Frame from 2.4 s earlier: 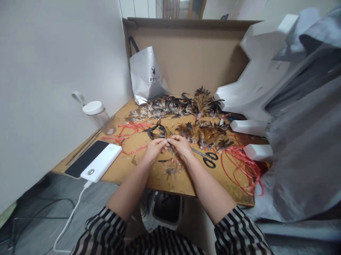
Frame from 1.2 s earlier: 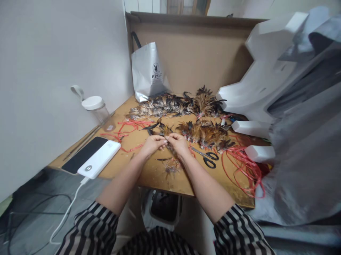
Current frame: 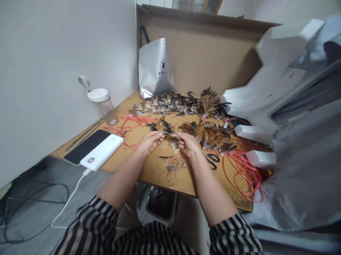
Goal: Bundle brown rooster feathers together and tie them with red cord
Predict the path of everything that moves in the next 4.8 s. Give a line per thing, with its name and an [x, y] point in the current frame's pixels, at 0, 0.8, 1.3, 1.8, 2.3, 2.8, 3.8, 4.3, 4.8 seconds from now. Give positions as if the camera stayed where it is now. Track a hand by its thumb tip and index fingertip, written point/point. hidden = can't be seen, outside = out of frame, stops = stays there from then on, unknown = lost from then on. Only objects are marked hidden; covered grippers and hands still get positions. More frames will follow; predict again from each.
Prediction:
small bunch of brown rooster feathers: [161, 126] [168, 130] [165, 129] [167, 129] [170, 131] [170, 131] [166, 129] [169, 131] [170, 131]
left hand: [162, 135]/[162, 134] [170, 138]/[171, 137] [168, 138]/[168, 137] [169, 138]/[170, 138] [171, 140]/[173, 139] [170, 140]/[171, 140] [169, 138]/[169, 138] [171, 140]/[172, 141] [172, 141]/[172, 142]
right hand: [177, 134]/[180, 137] [172, 136]/[171, 136] [171, 138]/[168, 138] [171, 137]/[170, 137] stops

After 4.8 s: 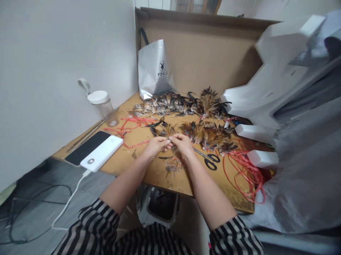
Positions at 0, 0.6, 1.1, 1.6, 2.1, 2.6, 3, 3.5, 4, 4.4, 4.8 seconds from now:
small bunch of brown rooster feathers: [169, 132] [168, 131] [159, 127] [162, 128] [168, 132] stops
left hand: [171, 141]/[171, 143] [170, 140]/[170, 141] [162, 134]/[162, 134] [165, 136]/[166, 136] [168, 140]/[170, 141] stops

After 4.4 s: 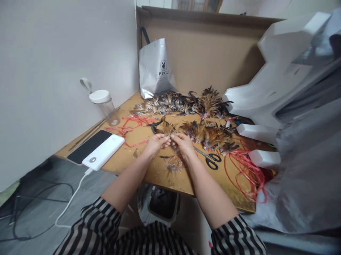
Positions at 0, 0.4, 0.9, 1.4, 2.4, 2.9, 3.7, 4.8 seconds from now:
left hand: [170, 138]/[170, 139] [171, 140]/[171, 141] [170, 141]/[171, 141] [170, 142]/[172, 142] [171, 141]/[172, 142] [166, 137]/[167, 135] [169, 139]/[171, 138] [172, 144]/[172, 147]
right hand: [172, 135]/[171, 137] [171, 136]/[171, 137] [174, 134]/[173, 133] [174, 135]/[172, 133] [171, 136]/[171, 138] [167, 141]/[168, 132] [170, 140]/[171, 130] [169, 140]/[172, 142]

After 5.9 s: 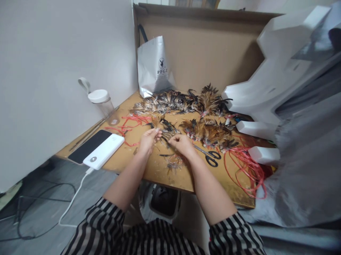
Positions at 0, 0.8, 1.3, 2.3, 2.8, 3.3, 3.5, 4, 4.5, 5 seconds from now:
small bunch of brown rooster feathers: [156, 123] [161, 125] [167, 129] [169, 130] [170, 129] [160, 124] [154, 122] [145, 120] [145, 119] [158, 122]
dark-tipped rooster feather: hidden [171, 127] [177, 125] [176, 129] [175, 129] [161, 121] [154, 120] [145, 117] [145, 117] [159, 120]
left hand: [160, 130]/[161, 130] [163, 132]/[164, 132] [169, 138]/[171, 137] [170, 138]/[171, 139] [172, 140]/[172, 142] [162, 131]/[163, 132] [158, 129]/[158, 129] [150, 125]/[151, 127] [151, 126]/[152, 127] [161, 130]/[162, 132]
right hand: [169, 141]/[170, 143] [174, 134]/[175, 135] [173, 133]/[177, 131] [170, 135]/[173, 137] [170, 136]/[173, 137] [176, 132]/[175, 133] [173, 136]/[171, 137] [165, 144]/[165, 145] [171, 137]/[170, 139] [175, 142]/[175, 143]

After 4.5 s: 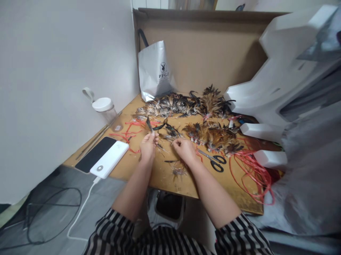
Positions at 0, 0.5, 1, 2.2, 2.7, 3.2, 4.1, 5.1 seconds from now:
small bunch of brown rooster feathers: [149, 126] [162, 129] [164, 129] [170, 134] [172, 134] [170, 133] [172, 134] [169, 132]
dark-tipped rooster feather: [149, 124] [163, 126] [165, 126] hidden hidden hidden hidden hidden
left hand: [155, 133]/[156, 134] [165, 137]/[166, 138] [168, 138]/[168, 139] [173, 144]/[174, 143] [175, 145]/[176, 146] [173, 143]/[174, 144] [175, 145]/[175, 147] [173, 142]/[173, 144]

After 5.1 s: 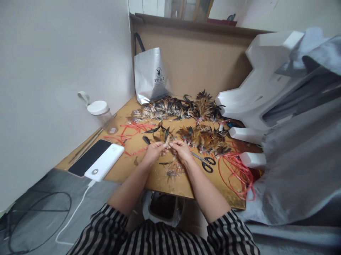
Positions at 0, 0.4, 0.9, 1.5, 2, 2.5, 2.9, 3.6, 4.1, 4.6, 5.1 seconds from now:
right hand: [171, 144]/[171, 145] [172, 143]/[173, 144] [172, 143]/[172, 145] [175, 148]/[178, 150] [175, 146]/[178, 150] [171, 145]/[172, 146] [170, 144]/[170, 144] [170, 145]/[172, 146] [170, 145]/[171, 144] [170, 145]/[171, 146] [169, 146]/[169, 143]

